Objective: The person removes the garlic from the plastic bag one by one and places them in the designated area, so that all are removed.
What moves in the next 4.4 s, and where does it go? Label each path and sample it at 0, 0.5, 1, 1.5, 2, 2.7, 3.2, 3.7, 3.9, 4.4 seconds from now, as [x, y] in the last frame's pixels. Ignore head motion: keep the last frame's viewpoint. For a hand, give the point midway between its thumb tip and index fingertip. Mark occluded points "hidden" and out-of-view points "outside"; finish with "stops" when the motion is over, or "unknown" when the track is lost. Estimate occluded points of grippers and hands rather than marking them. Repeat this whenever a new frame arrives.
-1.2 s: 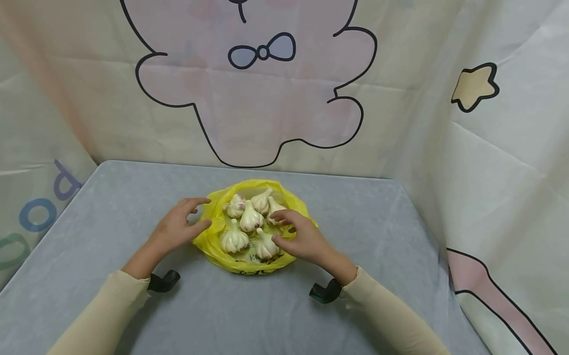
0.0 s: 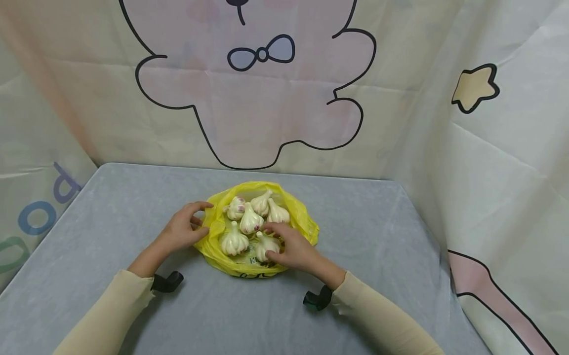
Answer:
white garlic bulb: [266, 248] [265, 248] [266, 245] [267, 237] [277, 219] [307, 198] [320, 197] [325, 201] [326, 204] [326, 207]
right hand: [266, 242] [262, 245] [264, 241] [268, 231] [282, 213] [313, 192] [327, 190] [332, 194] [332, 196] [332, 200]

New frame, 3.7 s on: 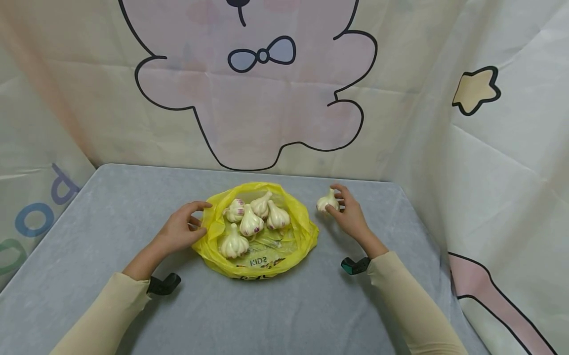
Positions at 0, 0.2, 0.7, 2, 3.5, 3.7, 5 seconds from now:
right hand: [332, 196] [333, 198] [332, 201] [339, 198] [297, 206] [288, 209] [236, 231]

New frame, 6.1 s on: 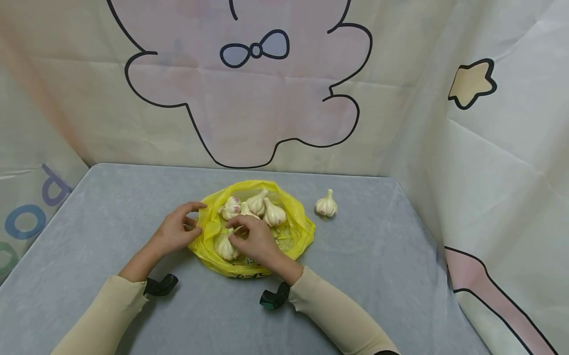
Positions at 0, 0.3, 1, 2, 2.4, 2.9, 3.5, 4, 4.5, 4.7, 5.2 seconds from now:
white garlic bulb: [228, 247] [229, 246] [242, 231] [280, 211] [299, 206] [317, 208] [339, 209] [346, 211] stops
right hand: [231, 232] [233, 231] [250, 217] [291, 196] [312, 192] [329, 194] [350, 195] [357, 198] stops

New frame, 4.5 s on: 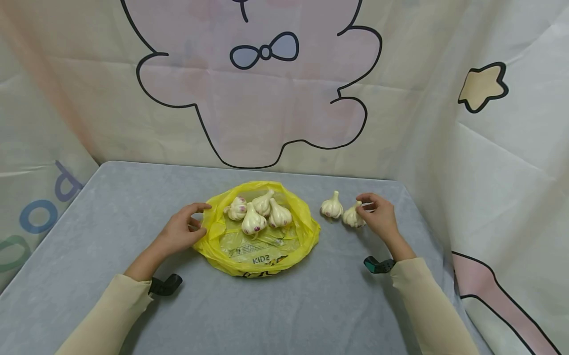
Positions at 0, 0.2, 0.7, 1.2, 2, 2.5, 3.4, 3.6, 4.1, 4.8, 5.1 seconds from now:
right hand: [363, 204] [361, 204] [361, 203] [363, 202] [361, 201] [350, 198] [310, 191] [301, 192] [282, 197] [273, 206] [273, 207]

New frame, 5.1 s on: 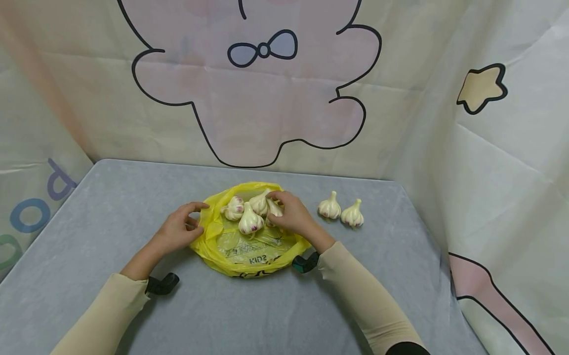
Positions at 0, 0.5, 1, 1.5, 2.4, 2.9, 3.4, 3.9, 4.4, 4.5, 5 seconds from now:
white garlic bulb: [275, 212] [275, 212] [277, 209] [287, 206] [318, 209] [329, 216] [331, 221] [328, 223] stops
right hand: [270, 207] [271, 207] [274, 203] [285, 198] [316, 201] [330, 209] [329, 214] stops

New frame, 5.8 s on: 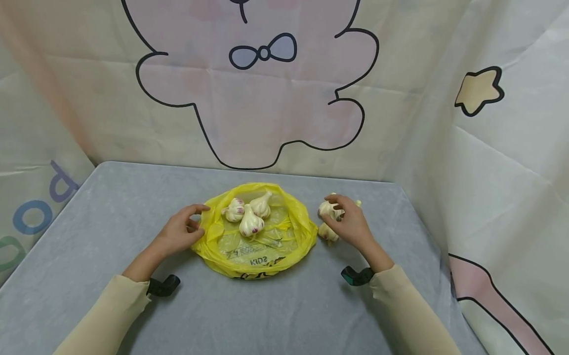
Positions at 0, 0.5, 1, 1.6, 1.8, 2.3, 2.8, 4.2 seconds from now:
purple-streaked garlic bulb: [252, 224] [252, 224] [252, 224] [252, 224] [252, 224] [250, 223] [249, 223] [268, 218]
right hand: [328, 207] [315, 201] [295, 198] [265, 205] [259, 208] [251, 216] [249, 217] [273, 211]

